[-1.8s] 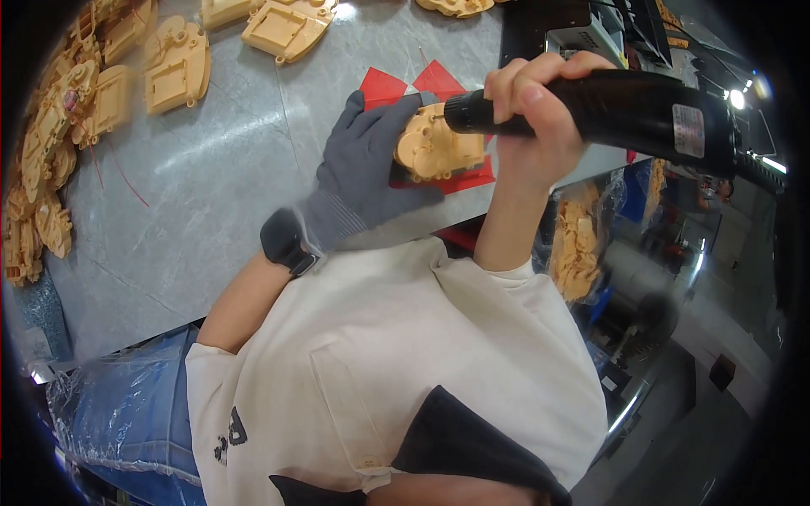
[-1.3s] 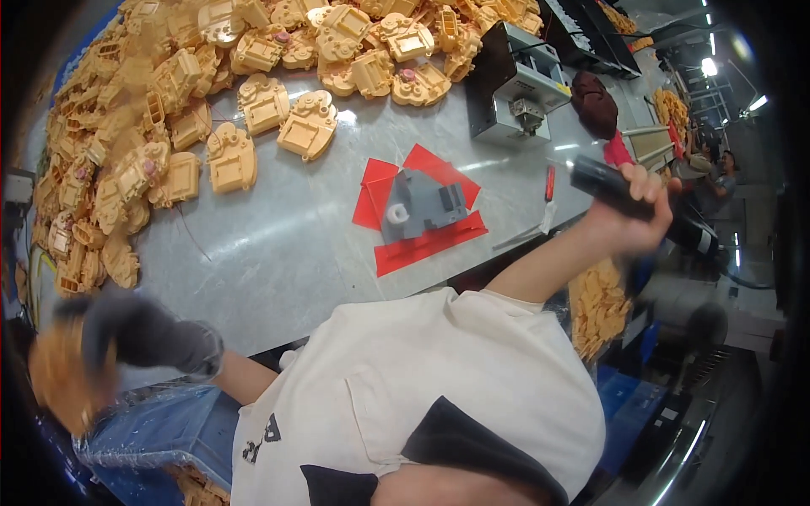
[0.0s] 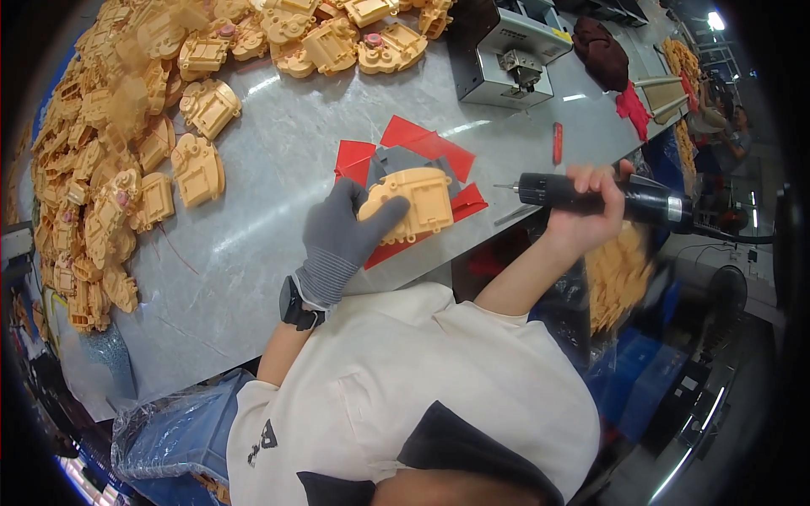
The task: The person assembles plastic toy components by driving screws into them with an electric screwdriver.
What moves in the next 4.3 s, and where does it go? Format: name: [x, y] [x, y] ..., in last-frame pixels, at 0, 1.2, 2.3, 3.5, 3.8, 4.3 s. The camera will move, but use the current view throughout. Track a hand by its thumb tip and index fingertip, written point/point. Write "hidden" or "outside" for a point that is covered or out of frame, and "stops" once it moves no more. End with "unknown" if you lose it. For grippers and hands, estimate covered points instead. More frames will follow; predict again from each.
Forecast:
black electric screwdriver: [605, 199] [608, 49] [576, 193] [629, 229] [629, 231] [631, 224]
tan plastic toy housing: [409, 205] [412, 185] [415, 181] [403, 185] stops
left hand: [401, 205]/[361, 211] [406, 228]/[376, 168] [403, 227]/[385, 168] [547, 31]/[550, 20] [570, 49]/[543, 21] [549, 41]/[526, 31]
right hand: [608, 180]/[623, 160] [582, 30]/[598, 26] [503, 181]/[550, 135] [613, 214]/[631, 195] [615, 212]/[632, 198] [614, 208]/[632, 190]

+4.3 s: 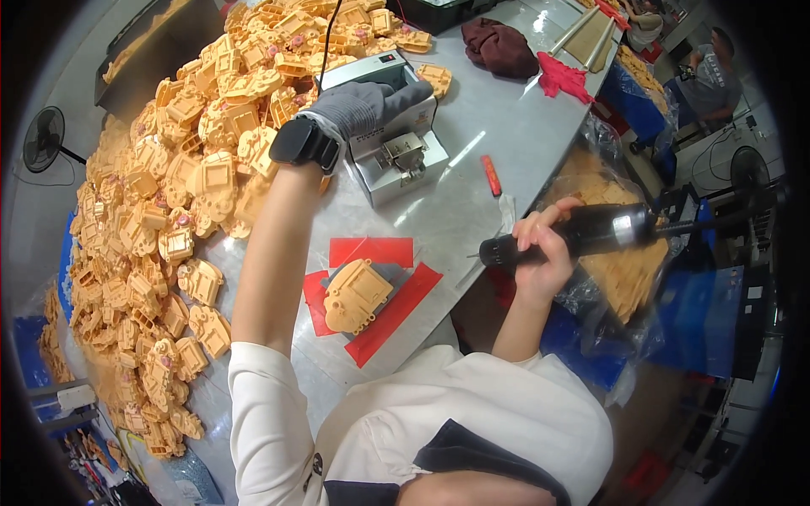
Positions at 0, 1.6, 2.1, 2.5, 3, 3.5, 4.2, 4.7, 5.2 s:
black electric screwdriver: [572, 235] [392, 336] [375, 307] [354, 404] outside [391, 483] [484, 412] [397, 390] [455, 321]
left hand: [415, 99]/[401, 95] [372, 331]/[335, 293] [370, 323]/[338, 287] [368, 333]/[339, 293] [365, 327]/[337, 291] stops
right hand: [544, 231]/[560, 198] [365, 340]/[341, 286] [334, 331]/[331, 305] [332, 423]/[312, 422] outside outside outside [393, 496]/[399, 501] [474, 461]/[477, 472]

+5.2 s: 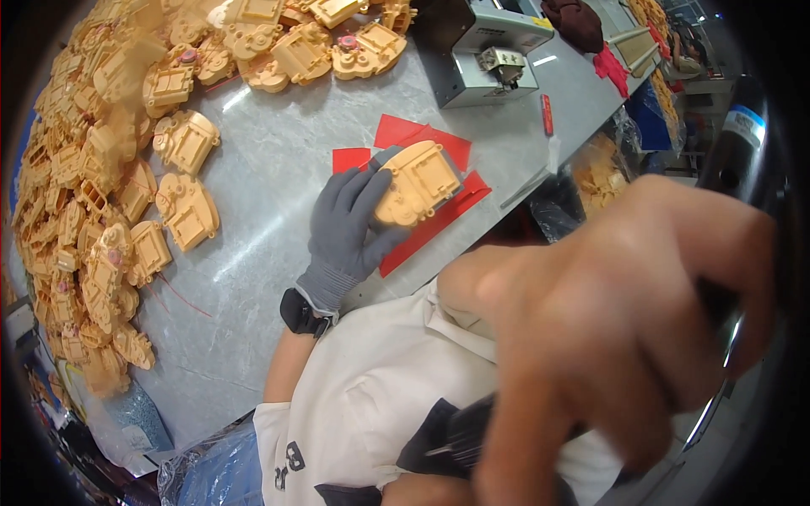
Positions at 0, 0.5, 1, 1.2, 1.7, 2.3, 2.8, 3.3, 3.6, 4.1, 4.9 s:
black electric screwdriver: [721, 202] [712, 251] [663, 291] [660, 141] [619, 78] [612, 79] [618, 97] [599, 86] [648, 118] [602, 86] [577, 48]
tan plastic toy housing: [416, 183] [413, 183] [422, 183] [418, 183] [417, 184] [414, 184] [403, 186] [398, 187] [396, 187] [399, 187] [403, 186]
left hand: [405, 224]/[384, 173] [409, 229]/[387, 172] [410, 228]/[386, 172] [411, 231]/[389, 174] [408, 228]/[383, 172] [404, 228]/[377, 175] [393, 231]/[366, 178] unknown
right hand: [725, 323]/[721, 336] [732, 276]/[733, 286] [735, 280]/[738, 289] [670, 114]/[685, 95] [581, 53]/[593, 37] [623, 59]/[621, 39] [621, 71]/[631, 65] [573, 56]/[580, 53] [659, 82]/[680, 89] [574, 59]/[592, 61] [564, 21]/[570, 23]

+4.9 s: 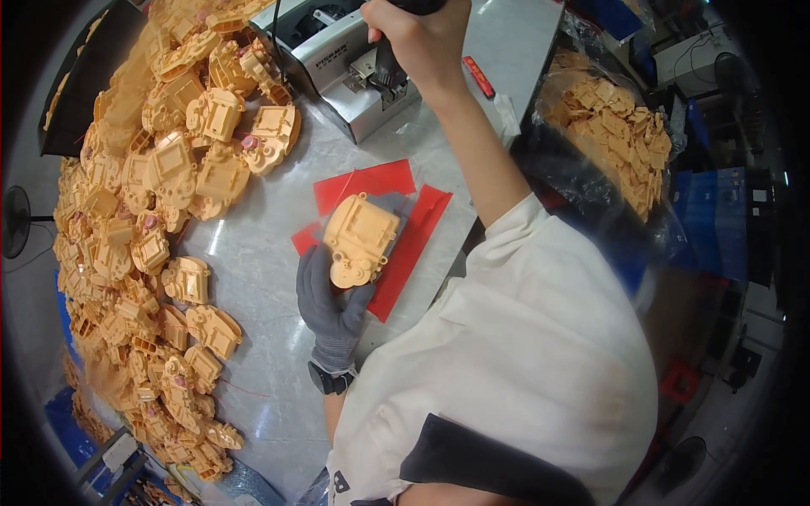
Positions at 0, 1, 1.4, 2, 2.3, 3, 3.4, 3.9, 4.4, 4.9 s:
black electric screwdriver: [408, 13] [483, 19] [379, 188] [289, 156] [366, 118] [510, 97] [509, 118] [514, 130] [509, 129] [522, 138]
tan plastic toy housing: [214, 330] [214, 330] [214, 330] [214, 330] [214, 330] [212, 329] [240, 315] [292, 278] [360, 242] [356, 245]
left hand: [369, 283]/[322, 250] [374, 281]/[324, 247] [379, 278]/[322, 241] [368, 273]/[319, 239] [370, 239]/[327, 223] [235, 332]/[199, 322] [265, 312]/[237, 314] [320, 291]/[279, 272] [394, 274]/[353, 228] [385, 292]/[347, 231]
right hand: [367, 0]/outside [412, 50]/[411, 18] [327, 239]/[282, 163] [274, 222]/[258, 187] [340, 130]/[323, 81] [511, 79]/[491, 36] [506, 101]/[496, 57] [502, 112]/[496, 67] [493, 114]/[484, 76] [508, 124]/[499, 85]

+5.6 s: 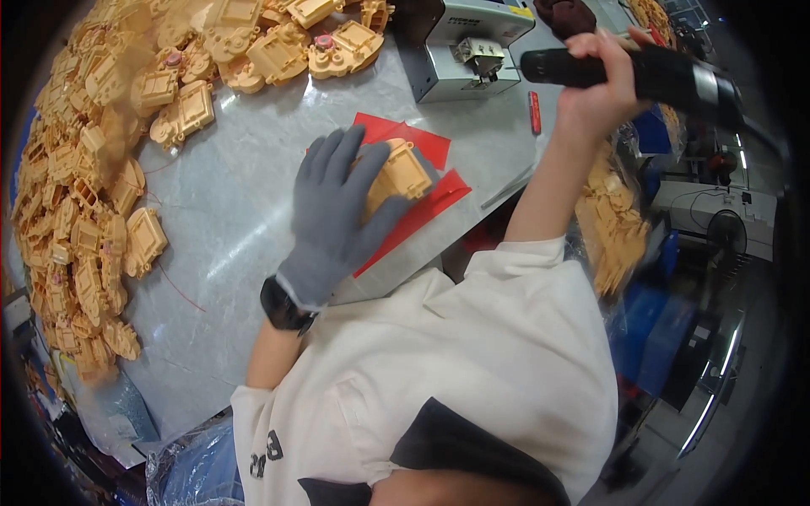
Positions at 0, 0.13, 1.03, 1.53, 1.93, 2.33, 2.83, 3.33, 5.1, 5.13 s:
black electric screwdriver: [633, 73] [580, 28] [580, 87] [577, 32] [610, 43] [553, 16] [587, 159] [550, 167] [581, 42] [582, 42]
left hand: [399, 199]/[383, 146] [372, 220]/[346, 170] [373, 231]/[347, 175] stops
right hand: [602, 39]/[630, 31] [552, 5]/outside [537, 70]/[553, 47] [550, 9]/[566, 1] [570, 16]/[597, 6] [523, 1]/outside [538, 158]/[558, 56] [474, 169]/[500, 101] [594, 19]/[591, 5] [568, 11]/[574, 0]

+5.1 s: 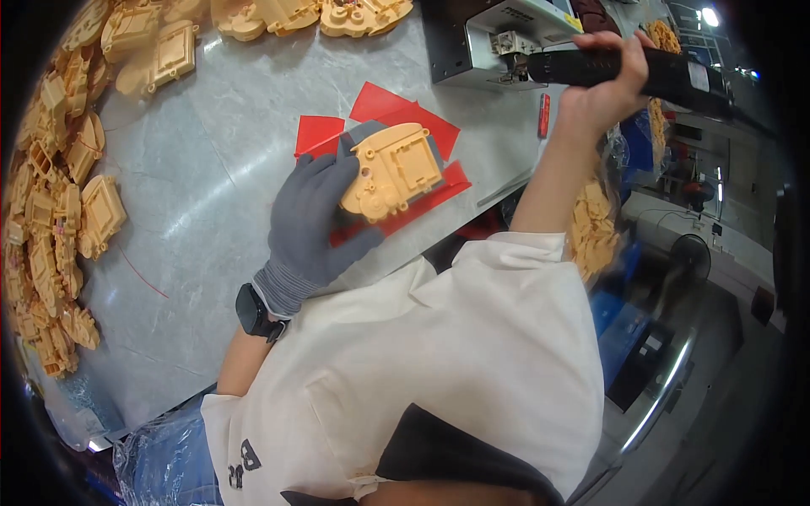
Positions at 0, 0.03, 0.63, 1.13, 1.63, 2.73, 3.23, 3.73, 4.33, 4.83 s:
black electric screwdriver: [629, 72] [630, 73] [553, 287] [517, 288] [560, 259] [610, 93] [618, 69] [658, 89] [616, 79] [641, 185]
left hand: [373, 234]/[355, 162] [374, 234]/[356, 162] [376, 227]/[356, 157] [373, 228]/[357, 159] [370, 230]/[349, 159] [365, 230]/[346, 167] [367, 227]/[342, 162] [361, 224]/[342, 158] [366, 225]/[345, 159] [356, 228]/[322, 166]
right hand: [654, 60]/[651, 42] [630, 42]/[635, 31] [516, 329]/[560, 252] [438, 288]/[492, 246] [506, 284]/[550, 210] [604, 73]/[601, 56] [626, 38]/[639, 33] [648, 51]/[660, 50] [593, 49]/[602, 47] [653, 189]/[694, 126]

